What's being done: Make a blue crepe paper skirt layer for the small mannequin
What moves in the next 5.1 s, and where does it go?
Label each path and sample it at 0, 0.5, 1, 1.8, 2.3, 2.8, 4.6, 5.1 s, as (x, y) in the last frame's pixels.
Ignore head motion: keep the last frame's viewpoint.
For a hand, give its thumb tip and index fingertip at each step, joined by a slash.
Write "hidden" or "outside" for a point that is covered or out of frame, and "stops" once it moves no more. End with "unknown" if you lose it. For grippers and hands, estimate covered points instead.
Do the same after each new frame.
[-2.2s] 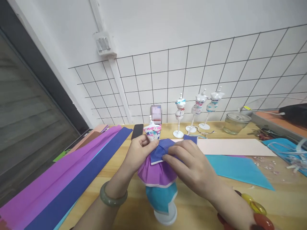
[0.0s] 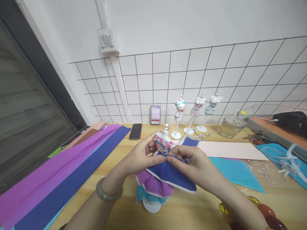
left hand: (165, 158)/(165, 134) (164, 156)/(164, 129) stops
right hand: (168, 157)/(170, 164) (167, 157)/(169, 163) (169, 159)/(168, 165) (170, 164)/(162, 165) (169, 165)/(161, 165) (169, 163)/(161, 162) unknown

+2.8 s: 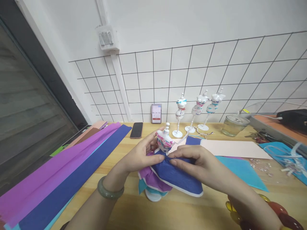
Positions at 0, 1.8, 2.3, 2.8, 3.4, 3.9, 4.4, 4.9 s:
small mannequin with purple and teal skirts: (159, 169) hidden hidden (154, 179) (166, 175) stops
blue crepe paper skirt piece with white edge: (177, 172) hidden hidden (170, 180) (179, 174) (179, 173) (182, 172) (182, 175)

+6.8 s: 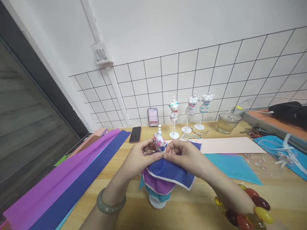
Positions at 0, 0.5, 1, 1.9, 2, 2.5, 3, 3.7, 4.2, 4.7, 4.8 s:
small mannequin with purple and teal skirts: (158, 173) (161, 176) (161, 178) (157, 177) (156, 176) (153, 173) (152, 174) (155, 173) stops
blue crepe paper skirt piece with white edge: (171, 169) (171, 168) (170, 171) (156, 156) (152, 156) (152, 156) (152, 156) (155, 160) (167, 171) stops
left hand: (165, 155)/(164, 143) (159, 152)/(159, 136) (159, 155)/(162, 136) (154, 145)/(146, 136) (152, 144)/(145, 136) (152, 143)/(146, 133) (152, 143)/(145, 133) (155, 145)/(148, 132) (158, 154)/(156, 133) (157, 158)/(156, 133) (157, 158)/(156, 133)
right hand: (161, 156)/(167, 156) (163, 155)/(164, 160) (162, 160)/(164, 165) (156, 168)/(153, 168) (157, 170)/(153, 169) (159, 166)/(153, 162) (157, 167)/(150, 163) (160, 161)/(158, 164) (161, 160)/(166, 165) (162, 160)/(161, 163) (162, 160)/(161, 163)

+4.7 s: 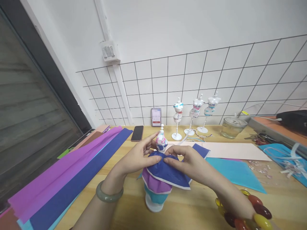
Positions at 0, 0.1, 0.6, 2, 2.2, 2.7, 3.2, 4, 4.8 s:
small mannequin with purple and teal skirts: (157, 174) (157, 175) (157, 174) (159, 174) (159, 174) (164, 176) stops
left hand: (161, 158)/(160, 133) (161, 157)/(160, 133) (161, 155)/(159, 132) (163, 156)/(161, 133) (164, 153)/(162, 133) (162, 154)/(164, 138) (161, 156)/(164, 140) (163, 157)/(165, 139) (165, 157)/(168, 139)
right hand: (166, 159)/(164, 163) (166, 159)/(164, 163) (167, 159)/(162, 162) (165, 153)/(168, 159) (164, 154)/(166, 158) (167, 158)/(166, 162) (166, 164)/(167, 168) (166, 160)/(163, 165) (168, 157)/(170, 162)

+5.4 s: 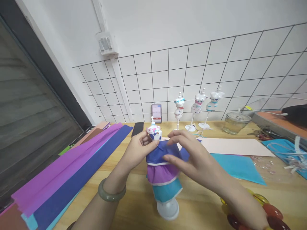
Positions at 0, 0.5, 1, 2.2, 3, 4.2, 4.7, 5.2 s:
blue crepe paper skirt piece with white edge: (165, 153) (158, 152) (162, 158) (173, 168) (174, 168) (174, 166) (170, 157) (158, 151)
left hand: (161, 141)/(161, 133) (159, 140)/(158, 135) (159, 141)/(160, 134) (166, 152)/(172, 137) (166, 152)/(169, 136) (166, 153)/(169, 136) (164, 145)/(164, 136) (158, 138)/(157, 137)
right hand: (167, 156)/(167, 148) (164, 165)/(161, 169) (170, 149)/(166, 149) (170, 155)/(179, 164) (170, 157)/(169, 161) (168, 152)/(173, 158) (170, 147)/(171, 144) (164, 160)/(164, 166)

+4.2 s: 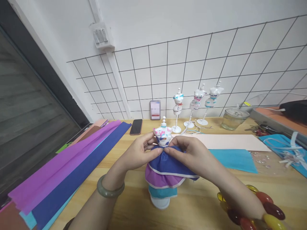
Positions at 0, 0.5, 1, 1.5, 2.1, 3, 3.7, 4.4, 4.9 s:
small mannequin with purple and teal skirts: (162, 167) (160, 163) (156, 163) (153, 163) (156, 169) (157, 164) (157, 161) stops
blue crepe paper skirt piece with white edge: (172, 162) (168, 154) (156, 147) (157, 149) (168, 163) (168, 159) stops
left hand: (164, 150)/(167, 133) (162, 141)/(162, 133) (156, 135)/(155, 133) (156, 135)/(156, 128) (165, 146)/(167, 132) (163, 144)/(163, 127) (163, 148)/(165, 130) (163, 146)/(164, 128) (163, 148)/(164, 128)
right hand: (166, 149)/(171, 154) (169, 144)/(169, 141) (161, 157)/(162, 163) (165, 149)/(164, 149) (167, 151)/(175, 156) (166, 152)/(169, 154) (165, 148)/(168, 153) (166, 149)/(163, 153) (165, 148)/(166, 150)

